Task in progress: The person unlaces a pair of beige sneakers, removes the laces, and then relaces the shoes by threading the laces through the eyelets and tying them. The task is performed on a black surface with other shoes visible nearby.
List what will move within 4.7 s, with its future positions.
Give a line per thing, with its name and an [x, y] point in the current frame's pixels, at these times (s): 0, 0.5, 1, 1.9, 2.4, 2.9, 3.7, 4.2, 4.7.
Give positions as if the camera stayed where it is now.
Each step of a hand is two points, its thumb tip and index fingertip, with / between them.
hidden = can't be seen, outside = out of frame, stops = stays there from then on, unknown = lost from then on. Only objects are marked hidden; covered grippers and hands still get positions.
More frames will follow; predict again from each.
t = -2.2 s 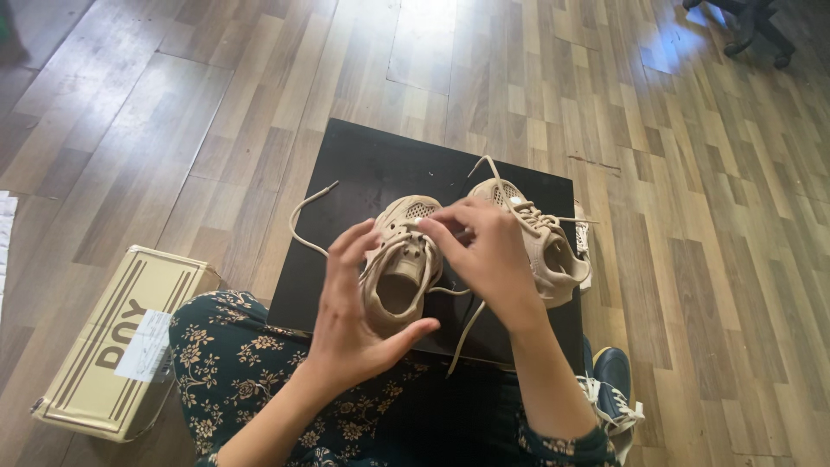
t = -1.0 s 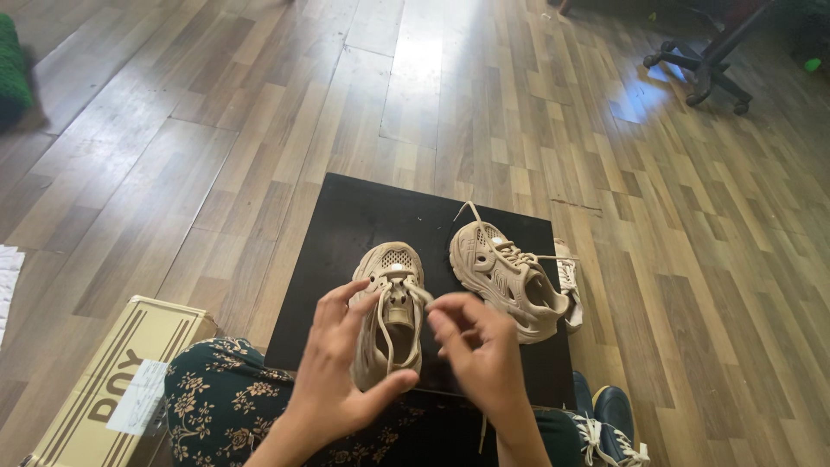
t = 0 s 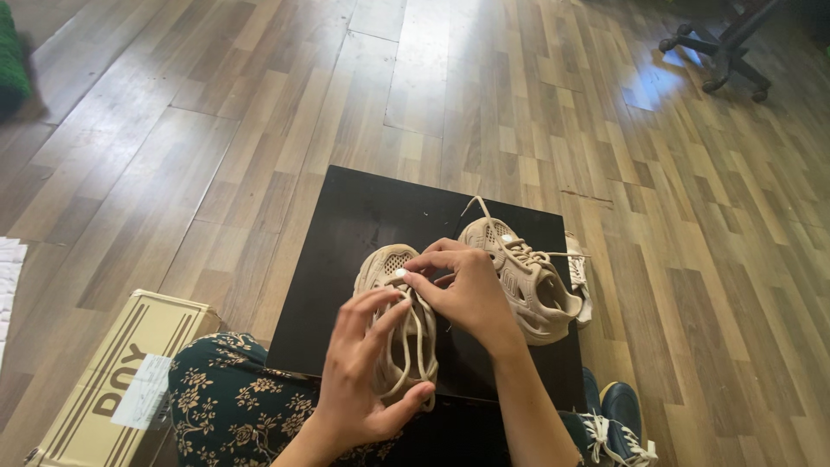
beige sneaker: [397, 322] [397, 315] [380, 314] [360, 286] [377, 287] [390, 286] [387, 282] [387, 272] [386, 275]
beige shoelace: [409, 307] [411, 302] [389, 301] [368, 269] [398, 188] [404, 202] [419, 236] [421, 239] [376, 221]
left hand: [431, 387]/[406, 304] [392, 411]/[376, 331] [398, 361]/[344, 306] [383, 326]/[333, 299] [385, 332]/[337, 305] [389, 339]/[345, 301] [427, 337]/[405, 294] [405, 302]/[396, 298] [412, 309]/[396, 302]
right hand: [408, 274]/[407, 263] [410, 269]/[415, 264] [401, 274]/[411, 275] [389, 212]/[391, 194] [417, 89]/[424, 81] unknown

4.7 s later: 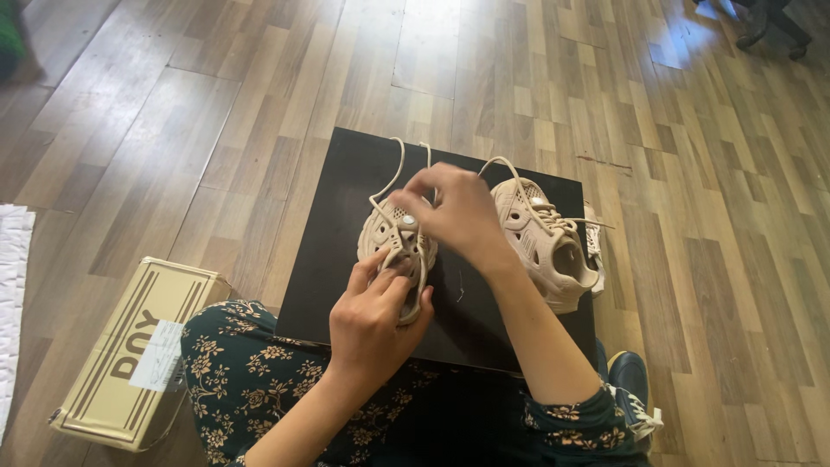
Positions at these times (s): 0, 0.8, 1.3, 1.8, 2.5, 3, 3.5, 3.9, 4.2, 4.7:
beige sneaker: [542, 244] [542, 244] [542, 244] [542, 244] [542, 244] [542, 244] [535, 237] [482, 277] [478, 288] [475, 289]
beige shoelace: [388, 197] [409, 174] [402, 178] [398, 174] [367, 192] stops
beige shoelace: [550, 217] [550, 217] [550, 217] [550, 217] [550, 217] [550, 217] [552, 211] [496, 256] [490, 268] [489, 276]
left hand: [425, 289]/[408, 282] [426, 301]/[405, 279] [411, 220]/[417, 206] [349, 203]/[350, 193] [323, 291]/[314, 268] [328, 357]/[286, 303] [400, 329]/[361, 265] [389, 319]/[347, 261] [420, 335]/[402, 303] [484, 280]/[489, 269]
right hand: [399, 198]/[413, 196] [412, 144]/[420, 159] [412, 178]/[416, 195] [470, 172]/[481, 169] [364, 328]/[360, 315] [500, 344]/[530, 325] [526, 287]/[563, 270] [472, 336]/[512, 315] [502, 332]/[520, 318] [479, 300]/[492, 292]

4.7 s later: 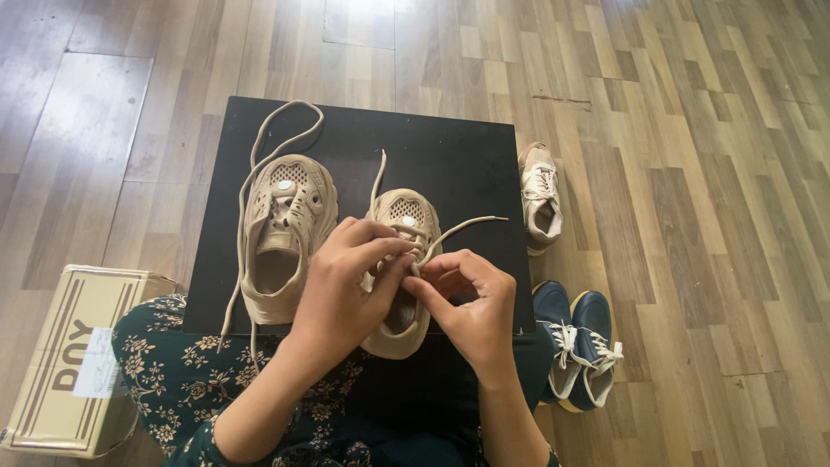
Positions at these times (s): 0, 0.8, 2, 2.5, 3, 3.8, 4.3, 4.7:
beige shoelace: [415, 254] [426, 260] [427, 256] [429, 263] [409, 261] [429, 259] [396, 256] [399, 253]
left hand: [406, 260]/[411, 247] [411, 269]/[407, 259] [414, 269]/[410, 260] [427, 285]/[420, 263] [363, 263]/[356, 260] [409, 294]/[404, 273] [354, 231]/[340, 228] [396, 274]/[391, 261]
right hand: [410, 279]/[424, 269] [443, 270]/[447, 272] [437, 276]/[446, 279] [432, 281]/[443, 279] [435, 275]/[445, 278] [445, 269]/[445, 271] [433, 276]/[435, 258] [413, 284]/[416, 253]

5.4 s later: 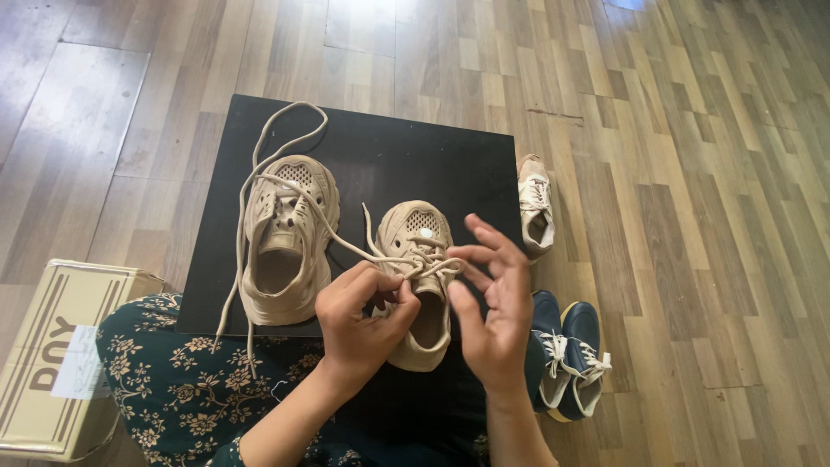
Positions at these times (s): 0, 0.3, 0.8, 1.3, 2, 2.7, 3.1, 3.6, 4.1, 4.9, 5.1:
beige shoelace: [418, 263] [414, 265] [424, 266] [418, 263] [431, 266] [433, 261] [437, 271] [447, 264] stops
left hand: [406, 282]/[396, 284] [408, 282]/[397, 287] [413, 285]/[405, 286] [411, 280]/[399, 286] [420, 281]/[409, 288] [409, 275]/[400, 278] [428, 283]/[424, 272] [411, 281]/[420, 269] [443, 269]/[430, 266] [426, 289]/[422, 283] [424, 315]/[431, 303]
right hand: [451, 277]/[466, 248] [425, 290]/[431, 270] [490, 254]/[489, 246] [427, 293]/[432, 286] [512, 262]/[495, 275] [525, 252]/[505, 266] [442, 291]/[455, 276] [468, 278]/[469, 279] [446, 276]/[447, 270] [455, 277]/[450, 284] [454, 274]/[455, 278]

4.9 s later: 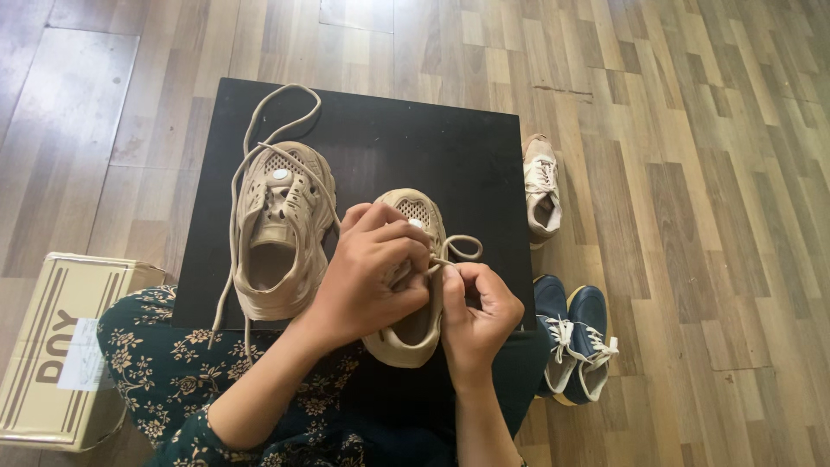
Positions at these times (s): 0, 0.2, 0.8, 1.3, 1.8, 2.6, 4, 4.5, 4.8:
beige shoelace: [441, 257] [439, 253] [430, 256] [424, 259] [429, 262] [420, 259] [404, 256] stops
left hand: [419, 280]/[415, 274] [416, 307]/[423, 295] [417, 289]/[417, 279] [430, 310]/[411, 306] [409, 336]/[384, 345] [347, 324]/[331, 343] [390, 260]/[392, 260] [396, 263]/[390, 268] [388, 258]/[388, 265]
right hand: [450, 267]/[445, 274] [448, 264]/[449, 268] [436, 267]/[439, 265] [430, 272]/[442, 269] [440, 262]/[445, 265] [443, 259]/[448, 259] [411, 271]/[417, 261] [404, 267]/[419, 267] [424, 256]/[432, 252]

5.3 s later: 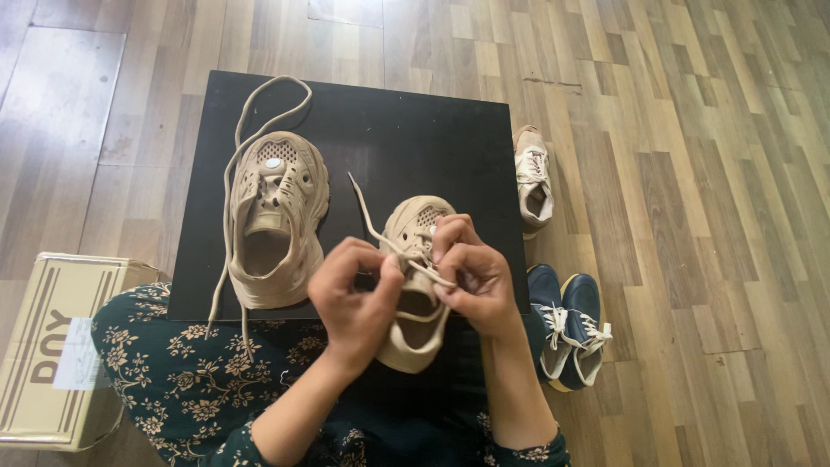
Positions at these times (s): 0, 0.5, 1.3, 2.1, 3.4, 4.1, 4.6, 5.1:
beige sneaker: [416, 282] [428, 280] [407, 251] [407, 243] [417, 254] [413, 262] [413, 260] [400, 266]
beige shoelace: [415, 261] [410, 267] [411, 244] [430, 250] [430, 236] [423, 242] [430, 237] [427, 244]
left hand: [392, 257]/[386, 267] [391, 260]/[381, 273] [386, 238]/[379, 251] [385, 223]/[376, 243] [396, 248]/[417, 218] [403, 234]/[403, 233] [400, 240]/[402, 237] [392, 236]/[384, 237]
right hand: [431, 291]/[440, 284] [426, 315]/[433, 304] [456, 283]/[448, 308] [522, 309]/[507, 340] [459, 243]/[451, 219] [449, 244]/[452, 242] [476, 249]/[498, 240] [510, 219]/[504, 242]

